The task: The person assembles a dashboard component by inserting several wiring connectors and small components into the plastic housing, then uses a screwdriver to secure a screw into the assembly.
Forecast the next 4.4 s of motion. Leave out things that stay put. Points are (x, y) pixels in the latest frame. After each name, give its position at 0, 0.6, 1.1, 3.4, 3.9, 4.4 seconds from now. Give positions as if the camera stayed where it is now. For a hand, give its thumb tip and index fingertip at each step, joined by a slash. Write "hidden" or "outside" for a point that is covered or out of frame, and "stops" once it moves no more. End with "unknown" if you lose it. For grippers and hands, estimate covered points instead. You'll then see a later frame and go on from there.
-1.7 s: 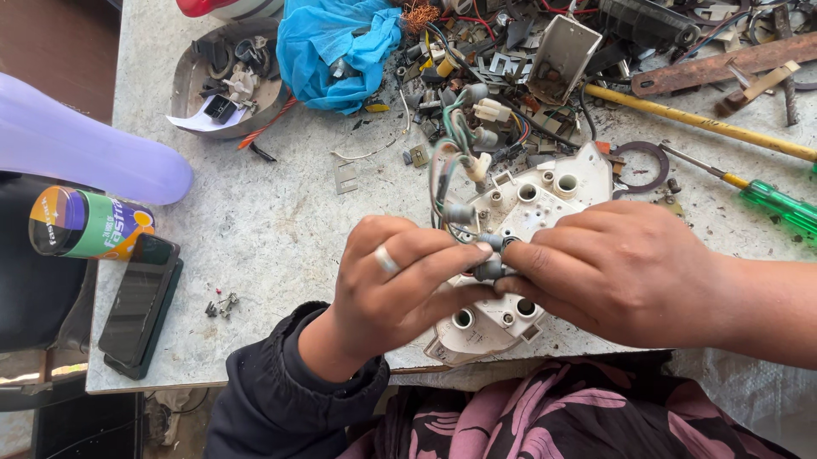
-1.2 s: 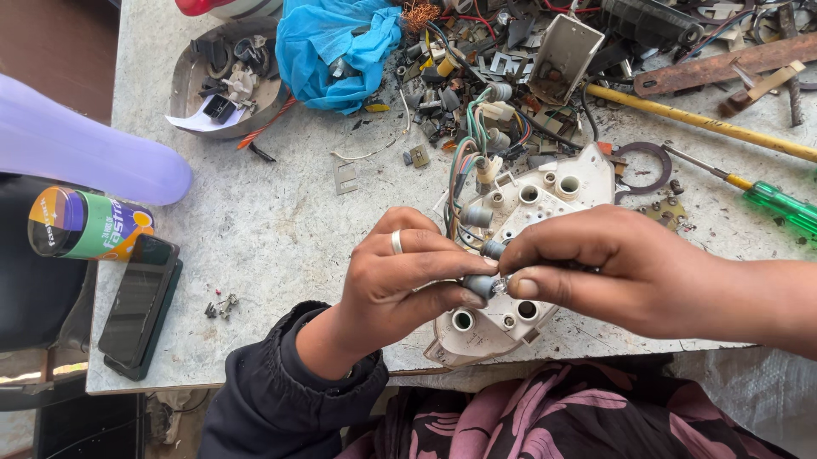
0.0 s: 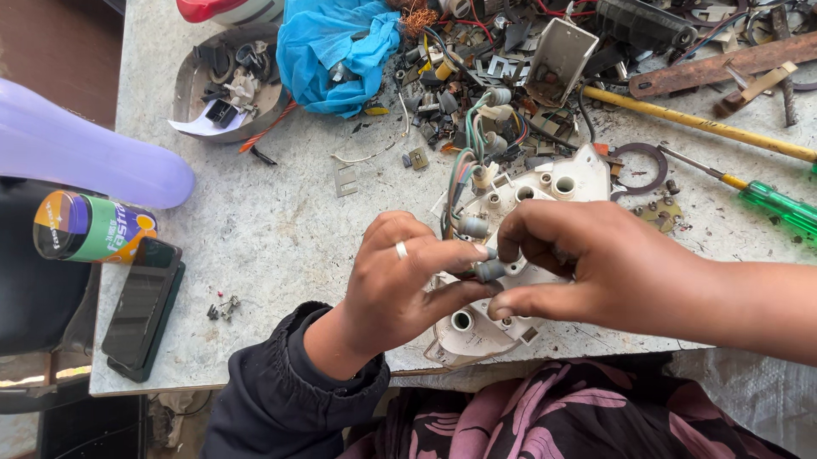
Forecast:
left hand: (488, 293)/(477, 252) (476, 289)/(478, 262) (482, 259)/(486, 231) unknown
right hand: (501, 310)/(506, 253) (510, 277)/(505, 268) (704, 179)/(653, 215) outside outside outside

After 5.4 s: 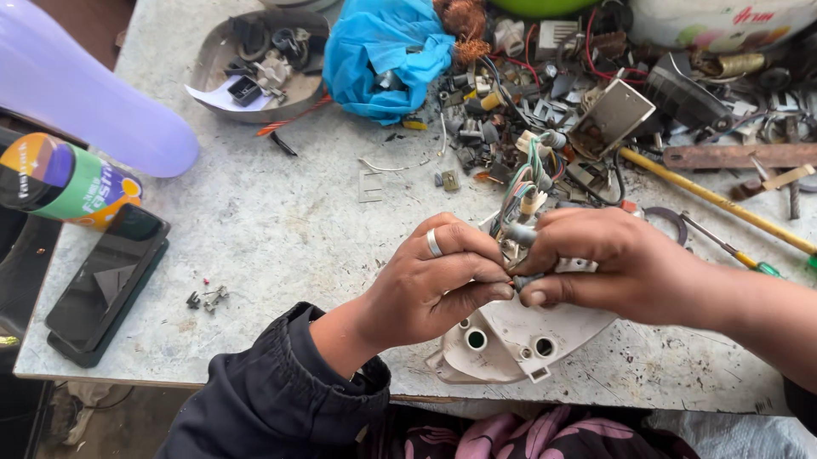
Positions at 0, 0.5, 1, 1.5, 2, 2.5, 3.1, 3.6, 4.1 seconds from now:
white plastic dashboard housing: (526, 312) (526, 312) (526, 312) (526, 312) (526, 312) (526, 312) (526, 312) (526, 312) (524, 279)
wiring harness with grey bulb sockets: (523, 198) (545, 201) (555, 203) (543, 195) (535, 202) (533, 203) (540, 217) (546, 215) (506, 188)
left hand: (505, 301)/(498, 284) (506, 286)/(509, 275) (508, 287)/(513, 276) (517, 299)/(514, 284) (520, 303)/(520, 287) (521, 302)/(508, 283) (519, 302)/(508, 280) (523, 304)/(516, 205) (465, 215)/(480, 181)
right hand: (536, 303)/(527, 280) (552, 310)/(534, 271) (549, 322)/(535, 277) (545, 309)/(541, 279) (557, 307)/(533, 274) (556, 305)/(533, 264) (568, 301)/(573, 245) (621, 212)/(607, 175) (576, 298)/(558, 265)

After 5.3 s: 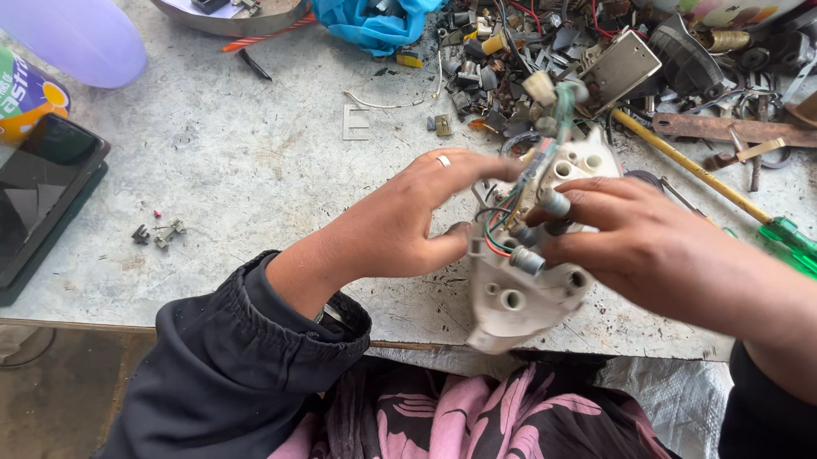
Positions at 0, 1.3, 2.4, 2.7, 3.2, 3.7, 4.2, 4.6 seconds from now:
white plastic dashboard housing: (543, 242) (555, 242) (483, 252) (479, 249) (504, 280) stops
wiring harness with grey bulb sockets: (534, 172) (523, 183) (443, 122) (457, 134) (503, 163) (518, 150) stops
short green-handled screwdriver with yellow collar: (721, 227) hidden (753, 228) (751, 198) (629, 264) (613, 185) (597, 180) (591, 184)
left hand: (471, 237)/(519, 166) (497, 240)/(504, 199) (457, 181)/(458, 128) (457, 169)/(467, 149) (504, 206)/(523, 179) (502, 193)/(522, 171) stops
right hand: (580, 266)/(545, 250) (552, 259)/(540, 226) (753, 254)/(776, 232) (738, 223)/(746, 210) (686, 297)/(689, 253) (666, 169)/(644, 153) (664, 180)/(653, 110) (633, 197)/(621, 126)

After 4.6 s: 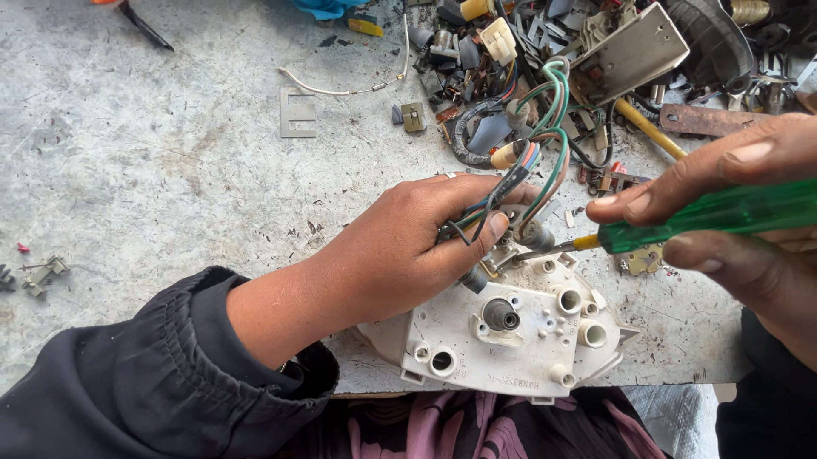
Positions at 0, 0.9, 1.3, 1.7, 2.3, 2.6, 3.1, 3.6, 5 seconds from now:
white plastic dashboard housing: (500, 321) (472, 294) (453, 296) (491, 306) (491, 306) (491, 306) (491, 306) (491, 306) (498, 303)
wiring harness with grey bulb sockets: (523, 166) (467, 163) (463, 139) (530, 187) stops
short green-handled screwdriver with yellow collar: (632, 236) (769, 312) (585, 285) (512, 265) (552, 295) (376, 165) (620, 274) (579, 271) (758, 284)
left hand: (505, 229)/(529, 190) (393, 246)/(397, 208) (360, 232)/(374, 210) (453, 282)/(473, 255) (530, 298)/(565, 286) (316, 181)/(368, 168) (510, 269)/(565, 242) (501, 271)/(564, 249) (540, 343)/(532, 161)
right hand: (666, 242)/(670, 161) (766, 350)/outside (588, 323)/(589, 272) (573, 323)/(573, 291) (578, 324)/(562, 277) (603, 278)/(613, 195) (629, 297)/(650, 238) (594, 303)/(600, 248) outside

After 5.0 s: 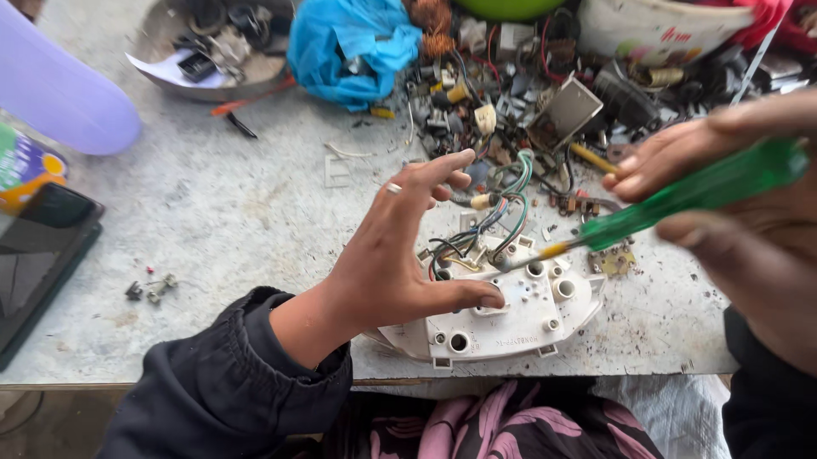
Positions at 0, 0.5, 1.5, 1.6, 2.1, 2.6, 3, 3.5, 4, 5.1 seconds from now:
white plastic dashboard housing: (488, 303) (490, 313) (485, 314) (485, 315) (484, 317) (480, 314) (484, 322) (486, 313) (487, 316) (492, 316)
wiring harness with grey bulb sockets: (492, 214) (481, 199) (479, 195) (479, 194) (478, 198) (474, 194) (481, 186) (472, 197) stops
short green-handled screwdriver with yellow collar: (619, 227) (581, 212) (520, 217) (516, 218) (508, 227) (517, 217) (510, 217) (503, 216) (499, 229) (550, 210)
left hand: (494, 301)/(468, 169) (481, 244)/(472, 228) (473, 233)/(480, 215) (473, 234)/(481, 211) (470, 236)/(475, 210) (467, 235)/(469, 208) (458, 240)/(470, 202) (470, 232)/(478, 210) (469, 234)/(481, 205) (467, 235)/(470, 190)
right hand: (663, 225)/(681, 130) (608, 203)/(643, 129) (544, 211)/(552, 149) (534, 216)/(533, 159) (525, 244)/(512, 195) (531, 202)/(512, 222) (486, 213)/(458, 255) (542, 116)/(517, 153) (544, 101)/(502, 124) (554, 196)/(596, 190)

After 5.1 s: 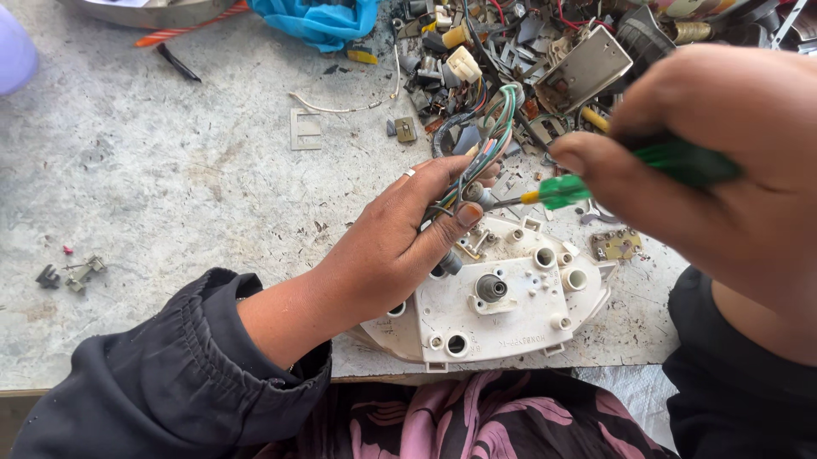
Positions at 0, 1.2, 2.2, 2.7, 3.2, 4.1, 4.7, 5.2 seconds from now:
white plastic dashboard housing: (485, 296) (474, 298) (488, 302) (497, 305) (504, 324) (488, 311) (485, 287) (425, 143)
wiring harness with grey bulb sockets: (483, 159) (468, 162) (482, 150) (479, 131) hidden hidden (465, 163) (340, 95)
short green-handled screwdriver with yellow collar: (574, 189) (552, 202) (549, 209) (557, 209) (604, 256) (620, 223) (628, 207) (530, 173)
left hand: (477, 214)/(478, 158) (473, 210)/(457, 125) (473, 231)/(521, 191) (492, 238)/(508, 210) (488, 260)/(506, 222) (485, 222)/(457, 144) (446, 199)/(439, 196) (358, 120)/(349, 103)
right hand: (583, 172)/(632, 168) (546, 162)/(597, 152) (530, 179)/(594, 170) (488, 208)/(556, 183) (519, 289)/(535, 214) (476, 218)/(491, 183) (615, 243)/(666, 204) (562, 228)/(573, 221)

